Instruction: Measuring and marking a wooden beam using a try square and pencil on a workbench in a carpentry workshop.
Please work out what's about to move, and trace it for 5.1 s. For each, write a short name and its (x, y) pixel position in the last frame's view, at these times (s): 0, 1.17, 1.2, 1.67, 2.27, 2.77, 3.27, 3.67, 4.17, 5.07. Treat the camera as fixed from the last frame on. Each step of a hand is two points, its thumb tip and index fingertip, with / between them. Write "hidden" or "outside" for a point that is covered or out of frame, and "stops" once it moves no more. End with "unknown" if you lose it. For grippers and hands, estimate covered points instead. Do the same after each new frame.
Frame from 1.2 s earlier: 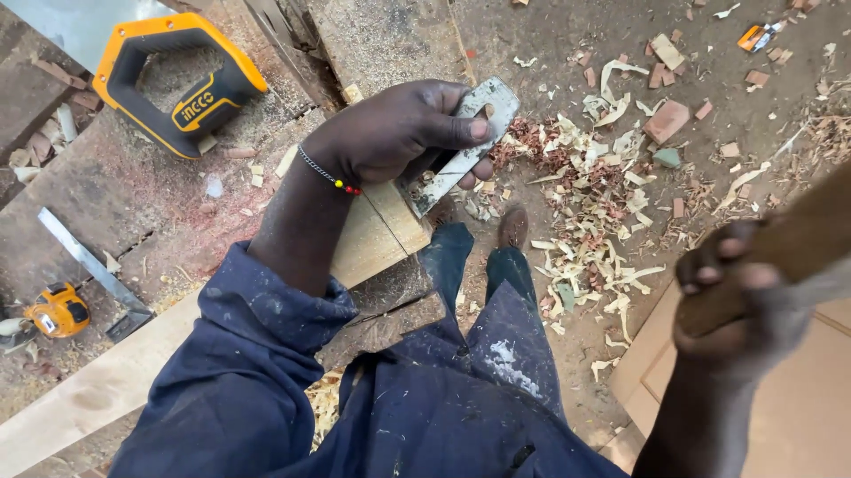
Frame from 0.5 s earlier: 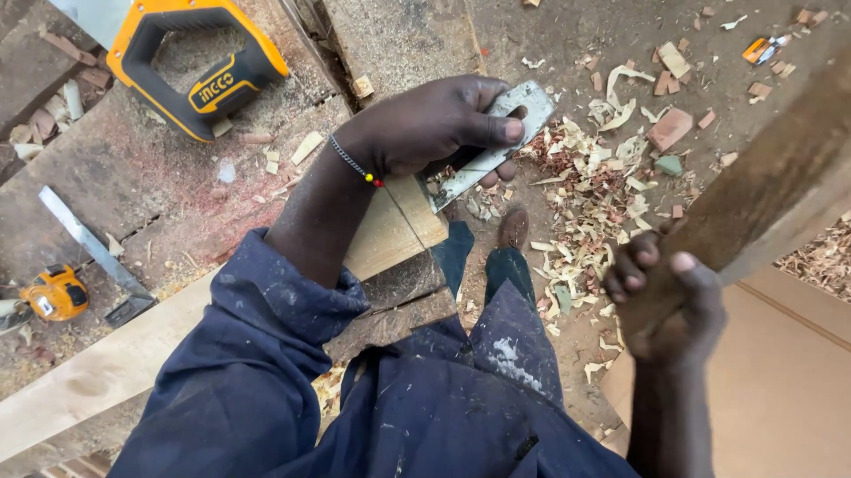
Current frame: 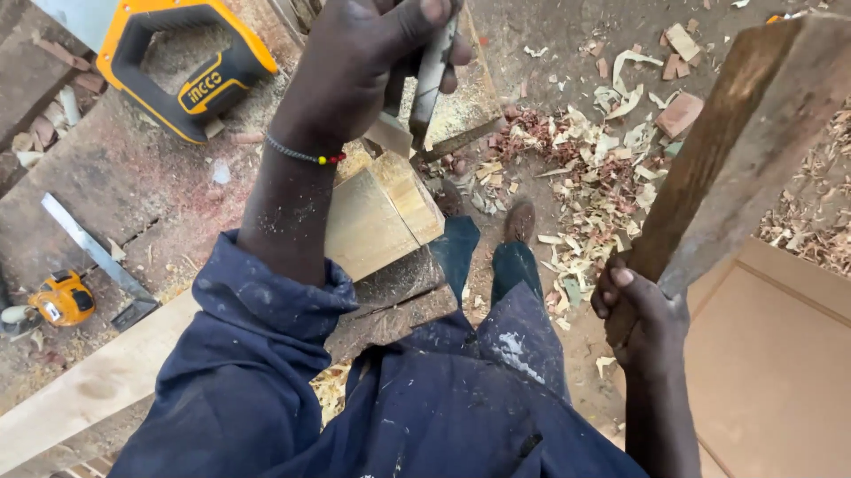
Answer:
flat metal plane blade: (432, 73) (510, 141) (510, 141) (509, 139) (507, 154) (501, 158) (486, 154) (515, 153) (516, 176) (493, 205)
dark wooden club mallet: (725, 173) (647, 198) (647, 198) (645, 196) (718, 313) (594, 213) (569, 209) (689, 202) (736, 289) (690, 217)
left hand: (464, 28)/(467, 36) (539, 115)/(544, 124) (539, 114)/(540, 125) (538, 115)/(538, 122) (545, 138)/(544, 147) (539, 138)/(530, 152) (523, 141)/(509, 150) (517, 149)/(528, 148) (545, 168)/(564, 165) (518, 211)/(519, 225)
right hand: (619, 277)/(631, 255) (583, 281)/(606, 269) (582, 281)/(606, 269) (580, 277)/(603, 271) (714, 315)/(711, 293) (568, 316)/(575, 311) (553, 318)/(605, 248) (600, 301)/(628, 272) (676, 305)/(714, 260) (595, 335)/(657, 282)

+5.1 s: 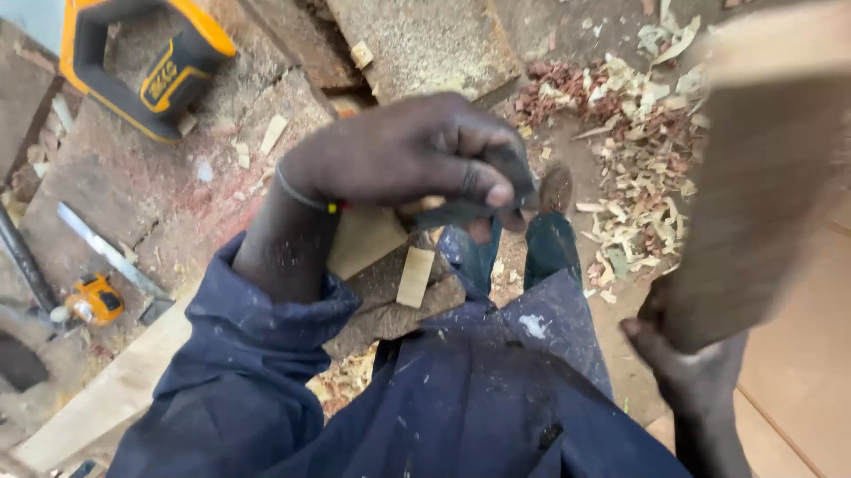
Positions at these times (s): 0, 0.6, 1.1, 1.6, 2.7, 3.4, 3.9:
flat metal plane blade: (476, 199) (470, 167) (445, 175) (431, 176) (449, 146) (334, 122) (472, 165)
dark wooden club mallet: (751, 186) (832, 346) outside (665, 208) (800, 228) (700, 188) outside
left hand: (505, 207)/(513, 221) (488, 155)/(528, 153) (482, 161)/(518, 145) (475, 164)/(505, 151) (481, 151)/(492, 147) (341, 118)/(392, 91) (506, 160)/(516, 156)
right hand: (627, 331)/(706, 267) (842, 391)/(833, 311) outside (620, 362)/(709, 252) (654, 345)/(667, 279) (620, 345)/(652, 298) outside

